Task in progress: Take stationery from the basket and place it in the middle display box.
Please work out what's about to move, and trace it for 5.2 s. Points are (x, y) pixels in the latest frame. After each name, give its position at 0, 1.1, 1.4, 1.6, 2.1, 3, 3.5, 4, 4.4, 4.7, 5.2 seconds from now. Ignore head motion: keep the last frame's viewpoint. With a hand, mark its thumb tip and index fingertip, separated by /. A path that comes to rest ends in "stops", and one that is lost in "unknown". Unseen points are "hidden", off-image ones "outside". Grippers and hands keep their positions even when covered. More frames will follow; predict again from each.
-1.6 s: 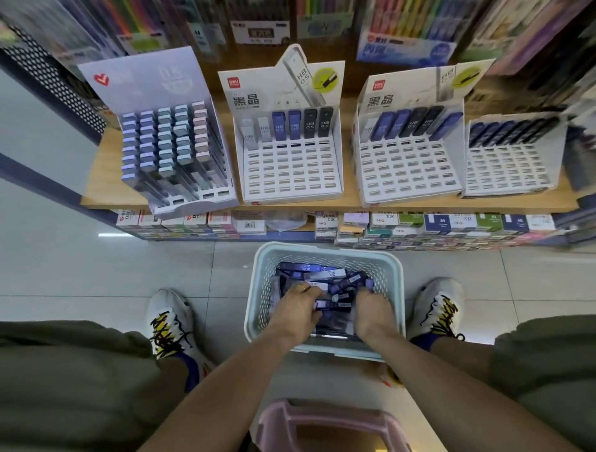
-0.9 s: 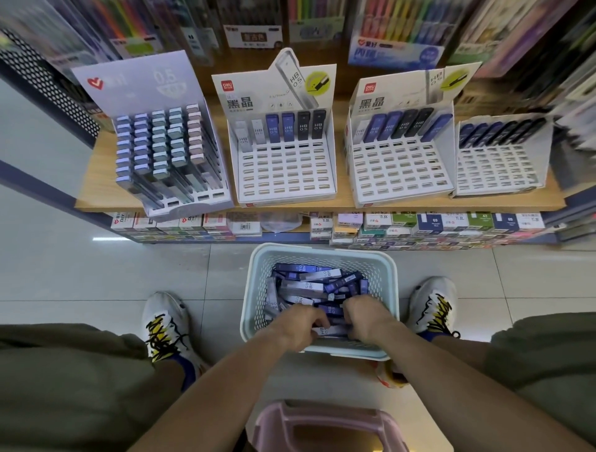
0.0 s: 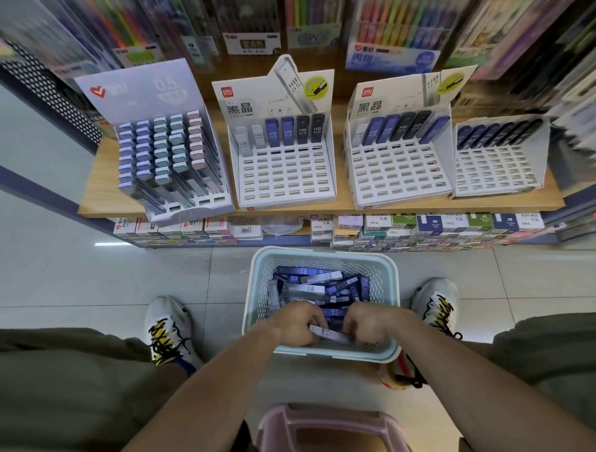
translucent white HB lead case: hidden hidden hidden hidden hidden (343, 298) (335, 258) (302, 217) (293, 185) (285, 166) (272, 142)
pink-capped lead case: hidden hidden hidden hidden hidden (333, 285) (314, 239) (282, 207) (261, 205) (245, 214) (256, 211)
light-blue-capped lead case: hidden hidden hidden hidden hidden (314, 284) (297, 246) (256, 183) (232, 180) (218, 180) (231, 174)
translucent white HB lead case: hidden hidden hidden hidden hidden hidden hidden hidden (249, 249) (237, 254) (245, 247)
left hand: (315, 338)/(325, 331) (310, 307)/(321, 286) (302, 311)/(312, 291) (304, 326)/(310, 290) (298, 315)/(312, 295) (308, 280)/(316, 271) (296, 218)/(301, 237) (282, 167)/(288, 174) (263, 171)/(270, 194) (259, 178)/(253, 200) (264, 173)/(259, 190)
right hand: (359, 340)/(343, 337) (342, 337)/(334, 330) (342, 337)/(333, 326) (342, 339)/(335, 337) (334, 343)/(325, 338) (335, 285)/(329, 281) (325, 235)/(308, 238) (281, 187)/(278, 194) (291, 192)/(277, 173) (280, 182)/(282, 152) (273, 131)/(282, 105)

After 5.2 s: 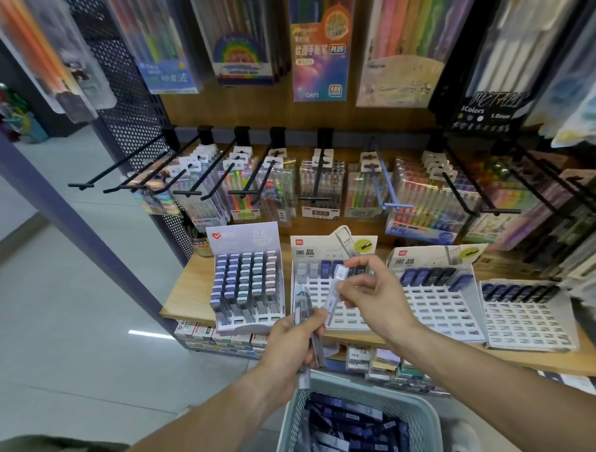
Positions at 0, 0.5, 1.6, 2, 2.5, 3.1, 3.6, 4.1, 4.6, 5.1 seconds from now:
translucent white HB lead case: (335, 290) (333, 284) (322, 290) (313, 272) (311, 274) hidden hidden hidden hidden hidden
pink-capped lead case: (316, 340) (319, 338) (308, 342) (311, 343) (310, 336) (305, 330) (286, 306) (275, 301) (269, 308) (272, 305)
light-blue-capped lead case: (301, 308) (304, 303) (292, 303) (295, 311) (288, 315) (277, 315) (252, 327) (254, 349) stops
translucent white HB lead case: (304, 371) (307, 368) (296, 366) (297, 376) hidden hidden hidden (259, 392) (257, 396) (255, 397)
left hand: (327, 311)/(319, 322) (333, 309)/(329, 317) (322, 308)/(315, 313) (315, 321)/(316, 332) (316, 317)/(307, 317) (314, 323)/(298, 324) (287, 325)/(274, 328) (253, 344)/(267, 337) (251, 343)/(269, 338) (257, 338)/(272, 334)
right hand: (337, 283)/(345, 266) (342, 276)/(339, 258) (321, 275)/(325, 261) (318, 263)/(318, 261) (315, 275)/(312, 272) (301, 285)/(300, 280) (292, 290)/(294, 277) (277, 291)/(276, 283) (273, 302)/(272, 297) (279, 307)/(269, 297)

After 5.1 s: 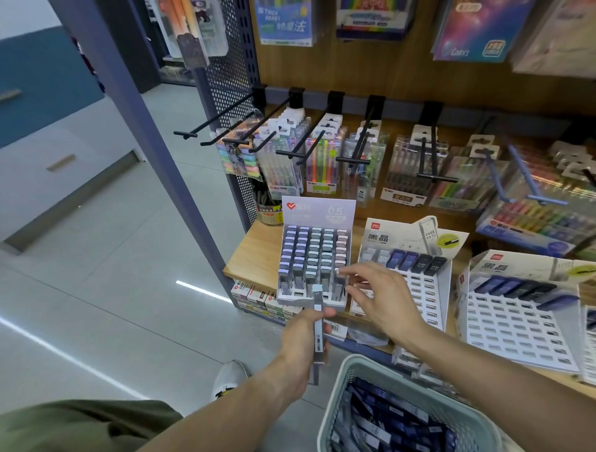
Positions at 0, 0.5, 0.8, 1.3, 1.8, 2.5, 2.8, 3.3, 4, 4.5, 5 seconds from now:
light-blue-capped lead case: (319, 322) (335, 324) (324, 284) stops
translucent white HB lead case: (315, 371) (318, 365) (314, 362) (310, 358) (317, 338) (387, 303) (385, 270) (371, 262) stops
left hand: (322, 314)/(338, 314) (339, 319)/(354, 318) (302, 319)/(307, 298) (323, 324)/(329, 292) (315, 315)/(334, 311) (388, 308)/(380, 296) (371, 320)/(379, 288) (356, 325)/(363, 288) (372, 357)/(381, 342) (359, 444)/(381, 435) (357, 446)/(374, 445)
right hand: (348, 288)/(339, 277) (333, 291)/(333, 281) (338, 275)/(337, 268) (331, 281)/(330, 276) (334, 283)/(324, 267) (389, 310)/(388, 285) (393, 264)/(395, 255) (375, 263)/(376, 257) (400, 348)/(399, 336) outside outside

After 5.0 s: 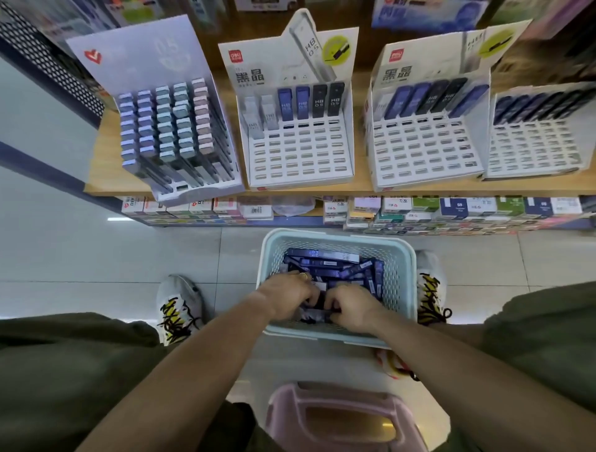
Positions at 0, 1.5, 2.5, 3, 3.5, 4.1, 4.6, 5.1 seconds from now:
translucent white HB lead case: hidden (317, 126) (258, 93) (263, 113) (252, 103) stops
translucent white HB lead case: hidden (273, 173) (234, 166) (243, 169) (247, 172) (249, 153) (253, 114) (241, 123)
translucent white HB lead case: hidden (261, 186) (235, 184) (238, 187) (239, 192) (231, 195) (231, 213) (230, 193)
translucent white HB lead case: hidden (251, 196) (235, 198) (236, 201) (236, 205) (227, 210) (228, 224) (226, 205)
left hand: (296, 305)/(312, 298) (317, 130)/(316, 146) (241, 164)/(252, 154) (243, 158)/(250, 160) (248, 163)/(258, 163) (249, 165)/(265, 172) (238, 188)/(259, 189) (233, 172)/(250, 166)
right hand: (335, 315)/(329, 309) (317, 142)/(306, 58) (269, 80)/(271, 70) (274, 109)/(266, 105) (244, 146)/(240, 134) (243, 125)/(254, 110) (263, 100)/(263, 91) (249, 120)/(243, 113)

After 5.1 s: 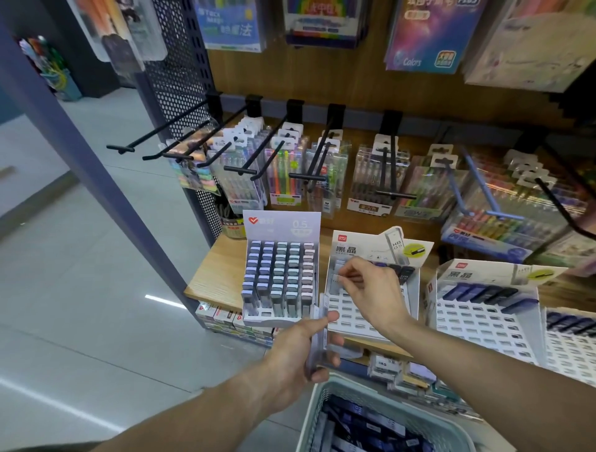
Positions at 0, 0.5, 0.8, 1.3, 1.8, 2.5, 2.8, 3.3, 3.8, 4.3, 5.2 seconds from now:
translucent white HB lead case: (319, 337) (328, 330) (328, 332) (338, 318) (361, 287) (351, 282) (348, 290) stops
translucent white HB lead case: (313, 347) (310, 333) (310, 337) (309, 322) (314, 342) (316, 329) (320, 325) (340, 321) (341, 288) (336, 291) (335, 292)
left hand: (326, 321)/(338, 318) (331, 324)/(337, 324) (332, 326)/(338, 328) (342, 329)/(334, 315) (323, 320)/(336, 327) (314, 320)/(335, 318) (314, 319)/(338, 319) (337, 316)/(348, 320) (331, 329)/(330, 300) (324, 334)/(326, 304) outside/(345, 440)
right hand: (341, 280)/(340, 275) (348, 278)/(343, 276) (350, 286)/(336, 273) (346, 306)/(355, 289) (372, 283)/(375, 277) (359, 281)/(355, 275) (361, 282)/(349, 271) (355, 306)/(356, 295) (349, 283)/(348, 278) (346, 290)/(335, 282) outside

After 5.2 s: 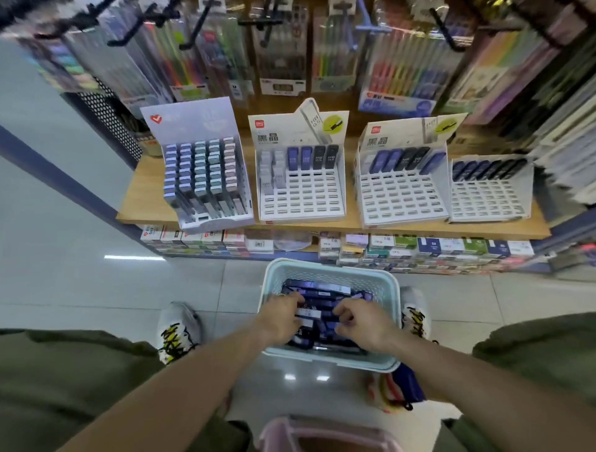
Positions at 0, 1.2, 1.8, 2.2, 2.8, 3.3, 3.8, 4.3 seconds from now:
translucent white HB lead case: hidden hidden (324, 301) (324, 256) (284, 170) (283, 154) (281, 173) (278, 179)
bunch of translucent lead cases: hidden (294, 308) (304, 300) (298, 259) (236, 180) (250, 204) (259, 210) (264, 212)
left hand: (295, 319)/(297, 304) (299, 314)/(289, 310) (313, 296)/(312, 306) (309, 253)/(320, 257) (256, 172)/(252, 195) (259, 193)/(269, 208) (279, 200)/(269, 214) (278, 213)/(263, 212)
right hand: (336, 328)/(335, 314) (315, 324)/(317, 318) (311, 316)/(313, 313) (317, 268)/(320, 277) (297, 174)/(292, 162) (290, 142)/(296, 125) (287, 169)/(286, 162) (293, 181)/(272, 167)

